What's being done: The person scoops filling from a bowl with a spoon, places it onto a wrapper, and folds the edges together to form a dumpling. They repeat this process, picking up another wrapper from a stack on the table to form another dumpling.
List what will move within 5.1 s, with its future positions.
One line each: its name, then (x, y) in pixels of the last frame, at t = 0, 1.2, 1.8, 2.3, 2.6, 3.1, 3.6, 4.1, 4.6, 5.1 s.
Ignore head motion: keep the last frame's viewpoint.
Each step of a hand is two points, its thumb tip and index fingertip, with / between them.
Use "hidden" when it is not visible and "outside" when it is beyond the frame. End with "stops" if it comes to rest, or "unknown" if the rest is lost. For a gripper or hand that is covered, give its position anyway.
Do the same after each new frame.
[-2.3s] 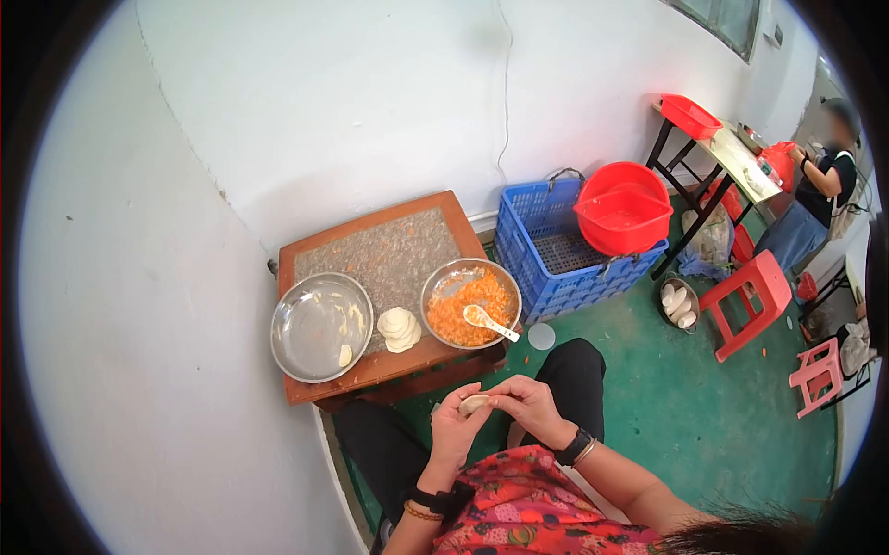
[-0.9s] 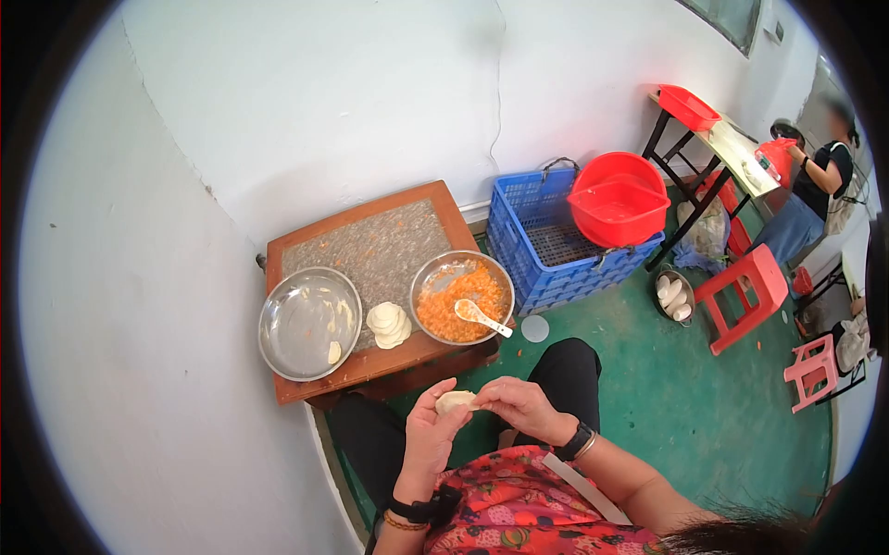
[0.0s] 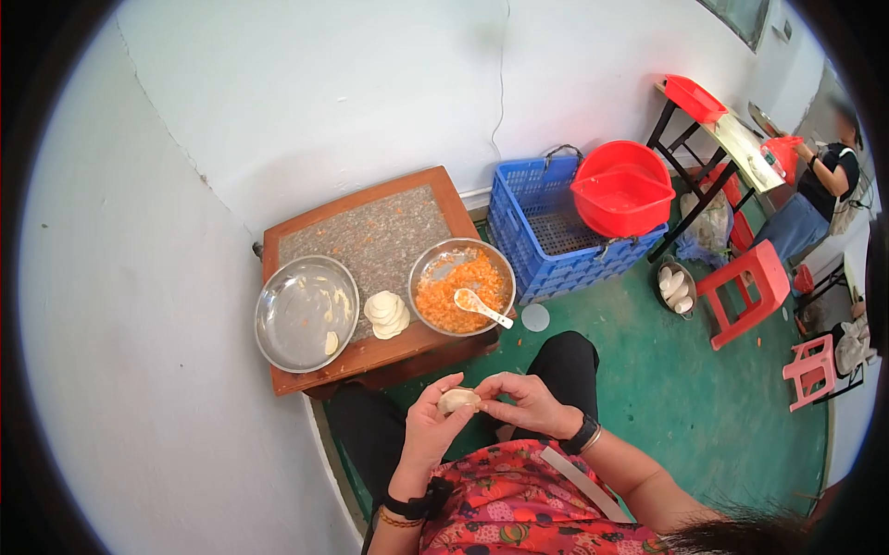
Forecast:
crimped dumpling: (458, 401) (455, 405) (446, 407) (445, 419) (444, 416) (441, 407) (446, 410) (443, 408) (440, 404) (447, 405)
left hand: (471, 408)/(461, 376) (468, 415)/(457, 380) (447, 412)/(428, 383) (441, 422)/(431, 396) (447, 422)/(431, 394) (445, 415)/(427, 387) (441, 416)/(437, 390) (448, 417)/(431, 385) (445, 412)/(430, 382) (446, 410)/(436, 382)
right hand: (484, 406)/(477, 394) (480, 407)/(475, 404) (474, 415)/(469, 409) (470, 429)/(461, 422) (472, 427)/(466, 422) (469, 418)/(461, 410) (467, 417)/(460, 411) (470, 416)/(464, 410) (467, 406)/(458, 398) (469, 408)/(461, 402)

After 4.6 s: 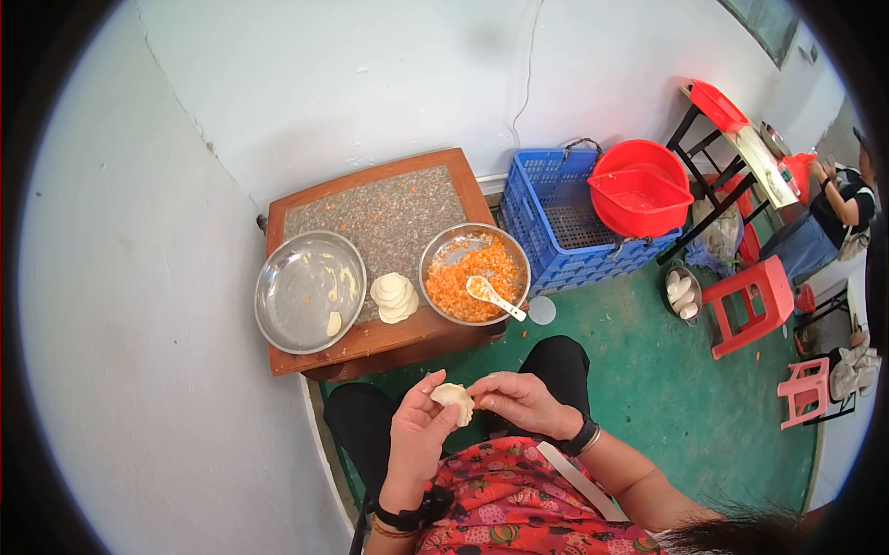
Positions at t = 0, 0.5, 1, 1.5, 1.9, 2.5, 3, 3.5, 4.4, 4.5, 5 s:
crimped dumpling: (453, 400) (461, 401) (461, 400) (465, 400) (467, 402) (467, 400) (469, 402) stops
left hand: (457, 409)/(443, 375) (459, 406)/(449, 375) (468, 408)/(451, 374) (456, 400)/(455, 375) (460, 402)/(458, 378) (463, 404)/(459, 379) (457, 399)/(463, 379) stops

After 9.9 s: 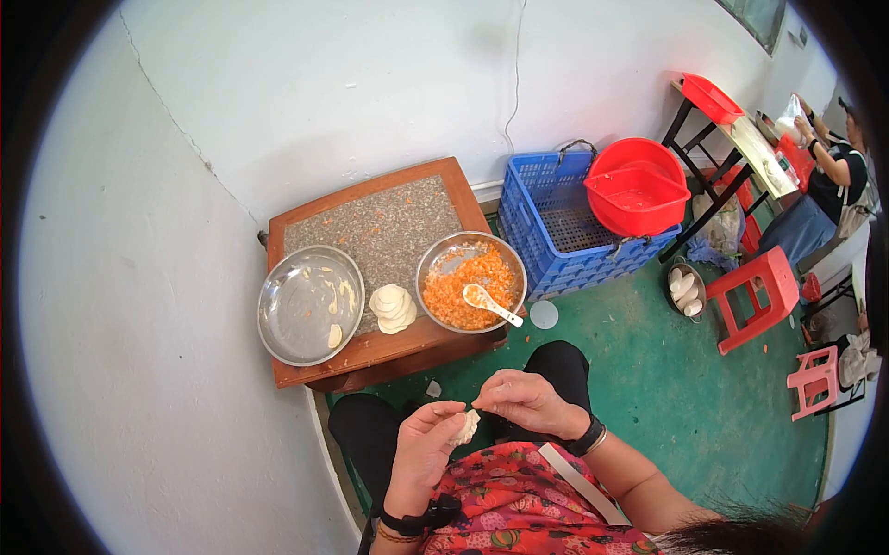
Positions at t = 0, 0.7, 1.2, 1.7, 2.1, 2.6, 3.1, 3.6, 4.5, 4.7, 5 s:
crimped dumpling: (467, 426) (471, 431) (476, 431) (475, 430) (437, 405) (326, 337) stops
round dumpling wrapper: (389, 300) (389, 300) (389, 300) (389, 300) (389, 300) (389, 300) (389, 300) (389, 300) (392, 302) (395, 300) (379, 276)
left hand: (455, 417)/(459, 406) (464, 422)/(462, 409) (470, 425)/(468, 411) (464, 423)/(465, 408) (435, 408)/(439, 395) (334, 341)/(326, 332) (325, 328)/(320, 329) (345, 305)/(340, 298) (400, 294)/(397, 293) (398, 290)/(398, 290) (367, 274)/(373, 272)
right hand: (488, 410)/(476, 403) (488, 423)/(481, 418) (490, 419)/(483, 416) (489, 415)/(479, 410) (498, 400)/(491, 395) (516, 388)/(510, 382) (525, 386)/(520, 380) (520, 385)/(515, 379) (518, 386)/(513, 380) (519, 381)/(514, 375) (523, 347)/(531, 328)

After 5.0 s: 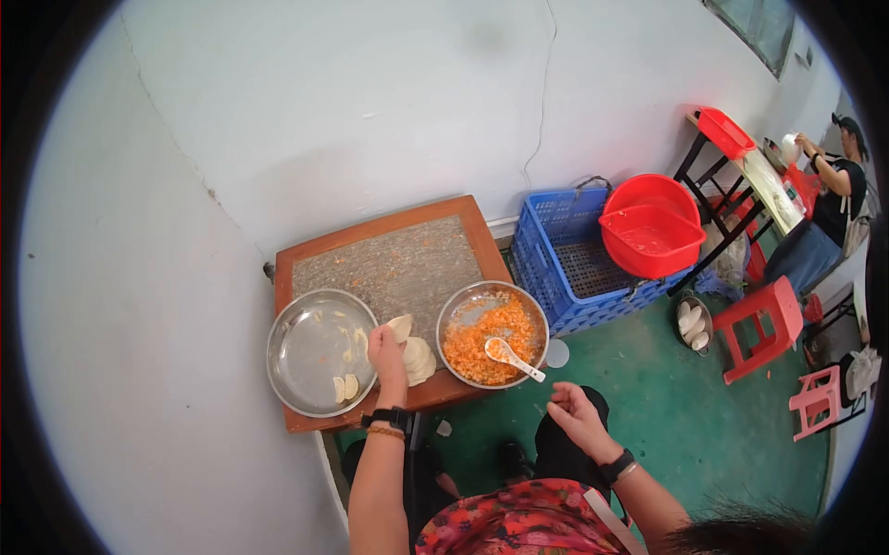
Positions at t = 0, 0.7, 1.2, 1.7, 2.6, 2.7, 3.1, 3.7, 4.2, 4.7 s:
round dumpling wrapper: (399, 329) (455, 427) (457, 419) (471, 406) (472, 394) (472, 388) (485, 372) (489, 365) (489, 364) (491, 357)
left hand: (387, 328)/(392, 325) (458, 424)/(446, 414) (451, 416)/(451, 407) (460, 402)/(466, 394) (461, 389)/(468, 381) (461, 383)/(469, 375) (470, 366)/(477, 357) (475, 360)/(482, 351) (479, 362)/(484, 352) (499, 360)/(491, 347)
right hand: (549, 408)/(556, 386) (525, 378)/(534, 377) (548, 377)/(551, 370) (545, 370)/(540, 368) (539, 374)/(535, 372) (540, 374)/(536, 372) (533, 393)/(533, 386) (535, 393)/(538, 383) stops

